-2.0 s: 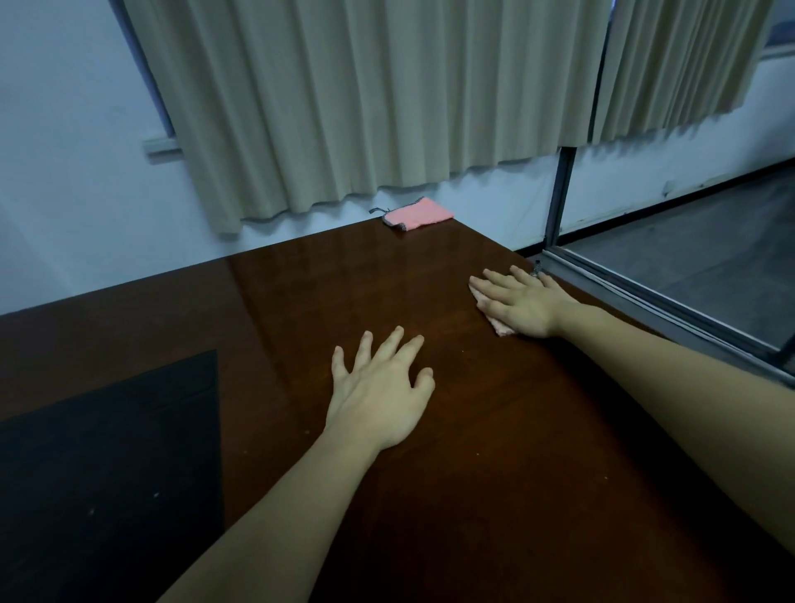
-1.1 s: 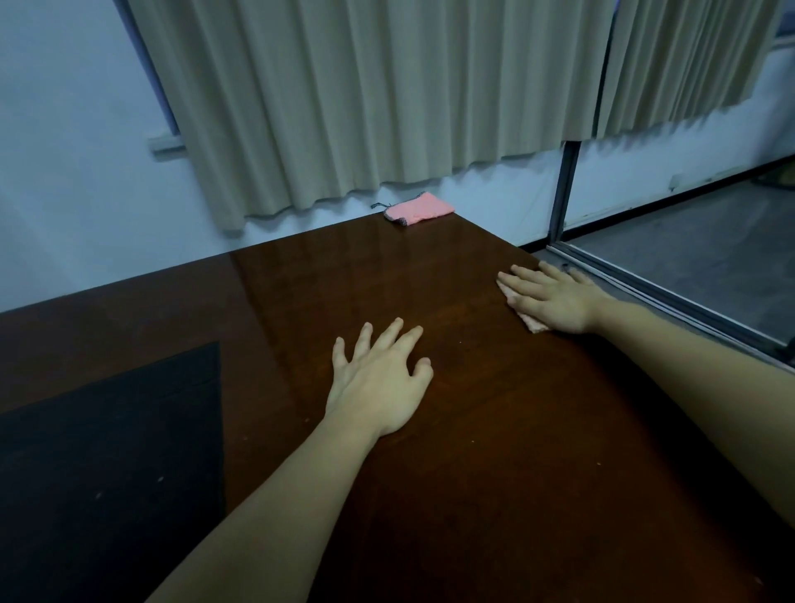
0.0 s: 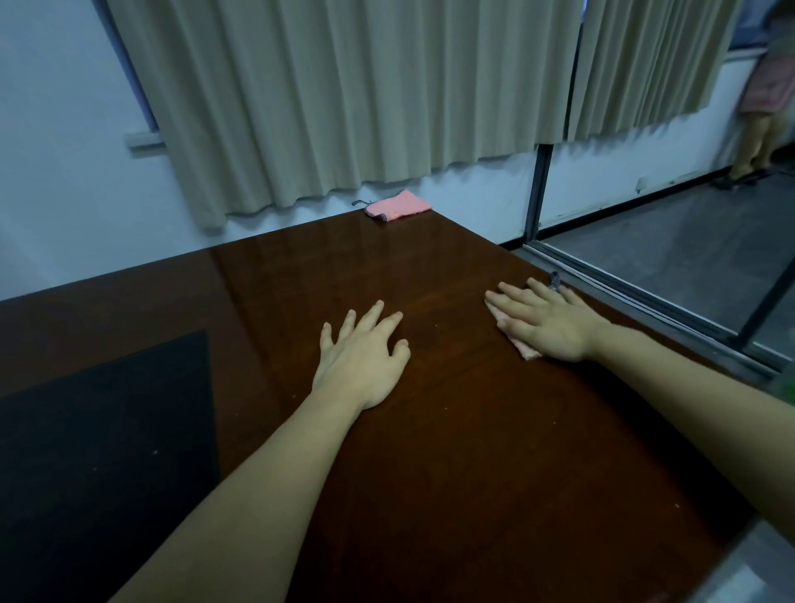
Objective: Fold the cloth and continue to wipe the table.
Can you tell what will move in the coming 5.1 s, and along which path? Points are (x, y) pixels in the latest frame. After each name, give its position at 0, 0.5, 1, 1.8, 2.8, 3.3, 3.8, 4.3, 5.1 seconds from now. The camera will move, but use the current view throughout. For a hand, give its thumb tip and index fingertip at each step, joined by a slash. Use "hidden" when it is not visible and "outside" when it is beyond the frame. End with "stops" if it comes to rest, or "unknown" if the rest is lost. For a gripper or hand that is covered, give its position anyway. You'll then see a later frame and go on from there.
pale pink cloth with gray trim: (530, 321) (531, 340) (520, 359) (517, 364) (525, 386) (522, 342) (542, 357) (546, 371) (552, 365)
left hand: (405, 334)/(399, 307) (426, 347)/(418, 321) (425, 358)/(416, 327) (424, 359)/(417, 327) (425, 358)/(416, 328) (424, 359)/(415, 328) (424, 359)/(415, 329) (424, 360)/(418, 329) (452, 377)/(443, 344)
right hand: (498, 319)/(487, 290) (498, 338)/(484, 307) (486, 358)/(471, 322) (481, 363)/(465, 327) (494, 388)/(469, 347) (489, 339)/(480, 308) (508, 357)/(493, 321) (510, 370)/(493, 330) (514, 364)/(501, 328)

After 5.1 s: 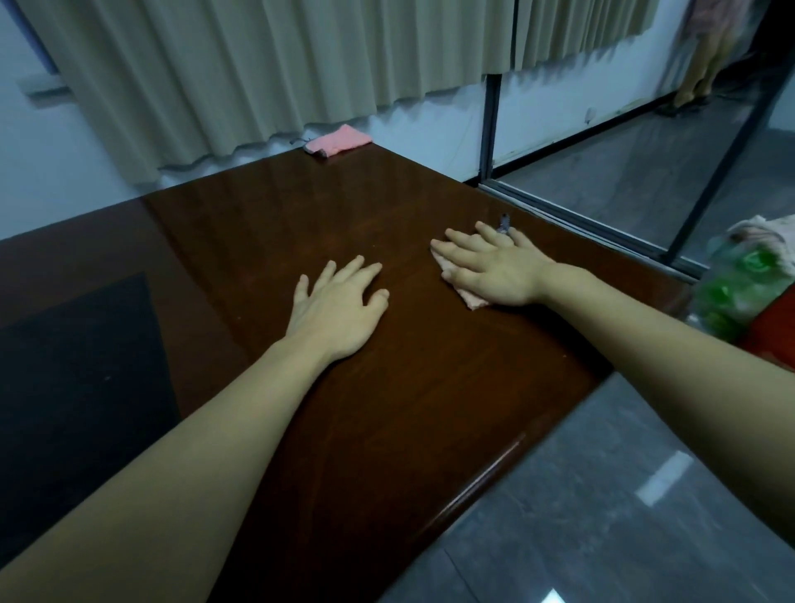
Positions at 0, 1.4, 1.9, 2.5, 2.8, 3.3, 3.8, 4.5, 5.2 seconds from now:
pale pink cloth with gray trim: (477, 267) (473, 246) (438, 305) (377, 337) (373, 305) (345, 343) (352, 286) (306, 320) (265, 378)
left hand: (387, 285)/(379, 260) (386, 285)/(380, 260) (355, 284)/(350, 262) (262, 327)/(262, 299) (261, 327)/(261, 298) (260, 328)/(262, 299) (235, 340)/(240, 306) (175, 359)/(184, 325) (174, 361)/(180, 325)
right hand: (443, 269)/(433, 241) (441, 245)/(438, 221) (405, 308)/(391, 274) (342, 343)/(323, 304) (339, 308)/(327, 275) (309, 351)/(290, 311) (314, 289)/(314, 261) (270, 328)/(261, 293) (224, 389)/(206, 345)

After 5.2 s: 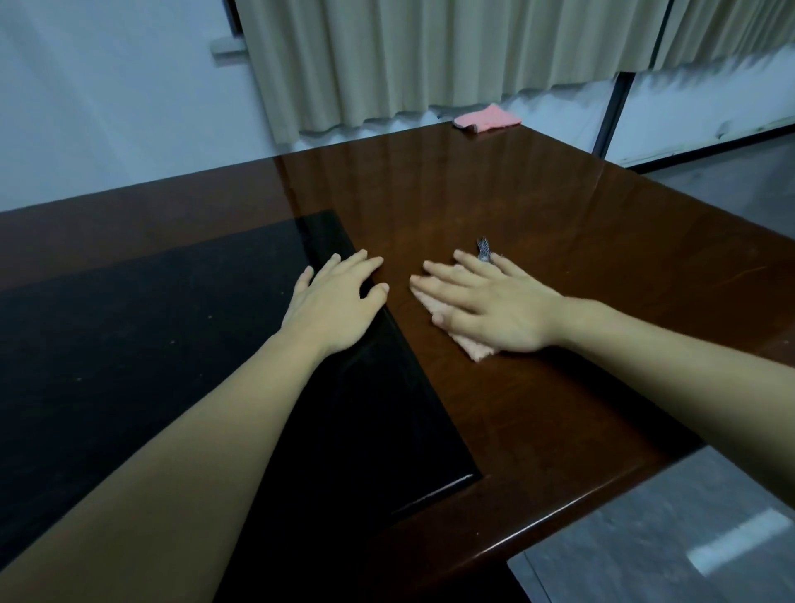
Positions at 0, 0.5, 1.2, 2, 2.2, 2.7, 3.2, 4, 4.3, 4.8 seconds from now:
pale pink cloth with gray trim: (467, 308) (423, 298) (388, 276) (355, 281) (332, 352) (296, 285) (242, 348) (183, 335) (149, 349) (122, 352)
left hand: (383, 281)/(381, 254) (314, 295)/(316, 267) (273, 302)/(276, 275) (272, 302)/(269, 270) (242, 306)/(237, 271) (135, 352)/(136, 316) (127, 354)/(128, 321) outside outside outside
right hand: (436, 309)/(415, 272) (392, 301)/(374, 266) (353, 278)/(343, 247) (319, 285)/(310, 253) (297, 362)/(267, 320) (252, 294)/(247, 263) (198, 362)/(178, 325) (132, 348)/(124, 314) (91, 366)/(84, 329) (61, 373)/(52, 337)

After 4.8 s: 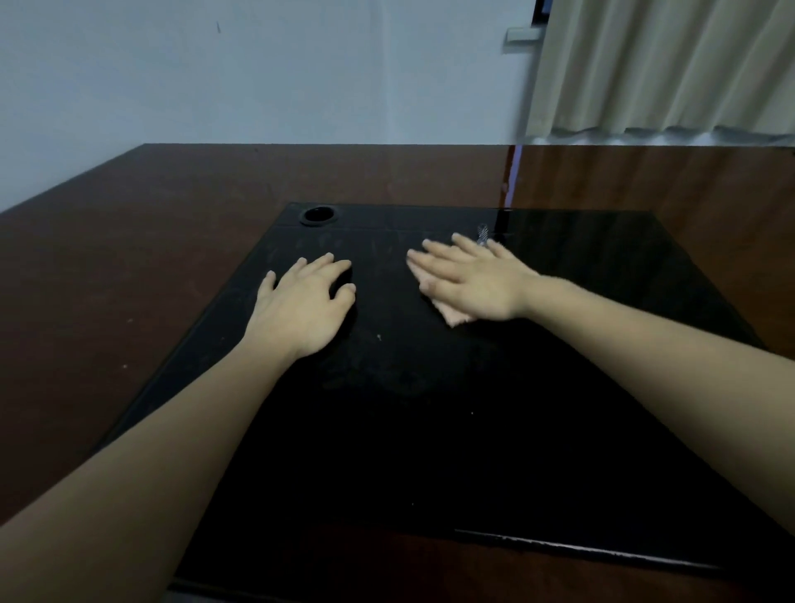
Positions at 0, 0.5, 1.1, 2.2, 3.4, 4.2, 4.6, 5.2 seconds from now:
pale pink cloth with gray trim: (458, 282) (415, 343) (377, 312) (335, 312) (290, 308) (230, 309) (209, 329) (155, 305)
left hand: (348, 280)/(346, 256) (345, 280)/(344, 256) (270, 296)/(277, 271) (208, 296)/(216, 271) (204, 303)/(209, 277) (249, 295)/(248, 263) (257, 322)/(253, 279) (197, 288)/(192, 261)
right hand: (420, 281)/(409, 250) (374, 348)/(354, 304) (334, 315)/(325, 277) (296, 317)/(279, 282) (249, 309)/(238, 279) (326, 281)/(316, 256) (297, 283)/(292, 259) (292, 281)/(287, 257)

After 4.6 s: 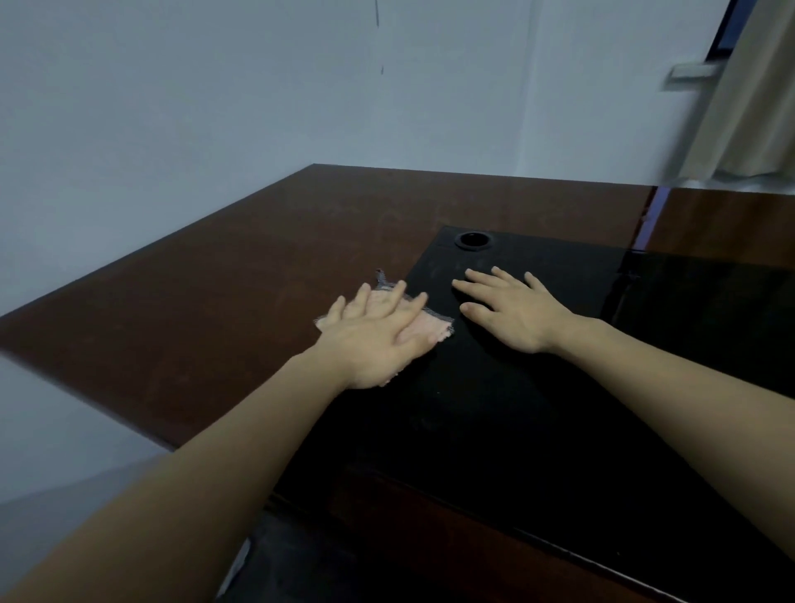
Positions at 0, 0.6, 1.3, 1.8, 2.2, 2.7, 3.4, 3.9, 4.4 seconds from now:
pale pink cloth with gray trim: (385, 331) (336, 302) (275, 286) (271, 304) (249, 286) (232, 278) (211, 284) (215, 311) (192, 269)
left hand: (431, 332)/(424, 292) (374, 293)/(366, 268) (312, 273)/(303, 256) (301, 299)/(305, 270) (285, 275)/(282, 257) (266, 267)/(261, 249) (247, 273)/(246, 255) (241, 311)/(260, 281) (225, 258)/(223, 245)
right hand: (462, 302)/(454, 278) (456, 299)/(449, 276) (386, 272)/(381, 254) (342, 277)/(339, 259) (343, 277)/(340, 261) (342, 277)/(339, 261) (342, 277)/(338, 261) (313, 267)/(311, 252) (289, 275)/(289, 262)

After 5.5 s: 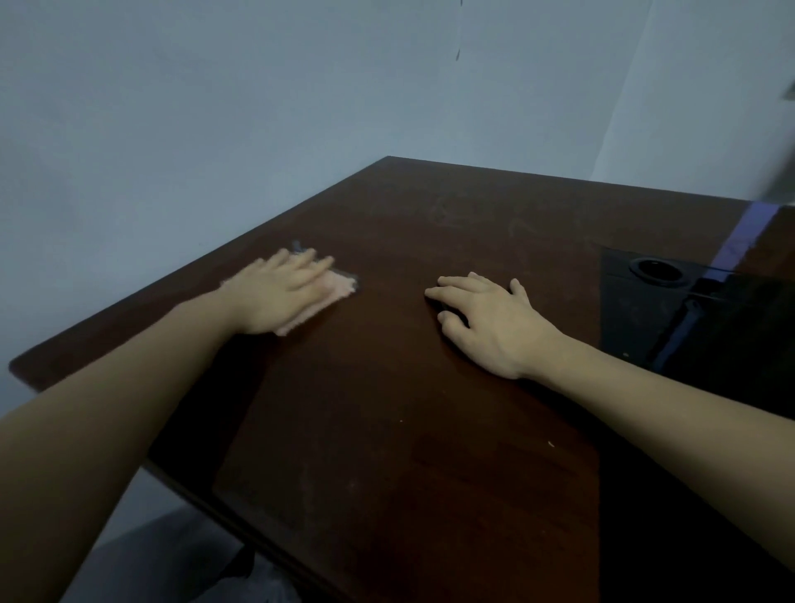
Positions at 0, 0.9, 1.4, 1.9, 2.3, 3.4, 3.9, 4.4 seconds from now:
pale pink cloth with gray trim: (293, 292) (236, 267) (215, 307) (318, 346) (206, 312) hidden hidden (169, 362)
left hand: (328, 283)/(325, 255) (259, 253)/(255, 238) (233, 301)/(240, 261) (364, 356)/(374, 317) (238, 307)/(243, 272) unknown

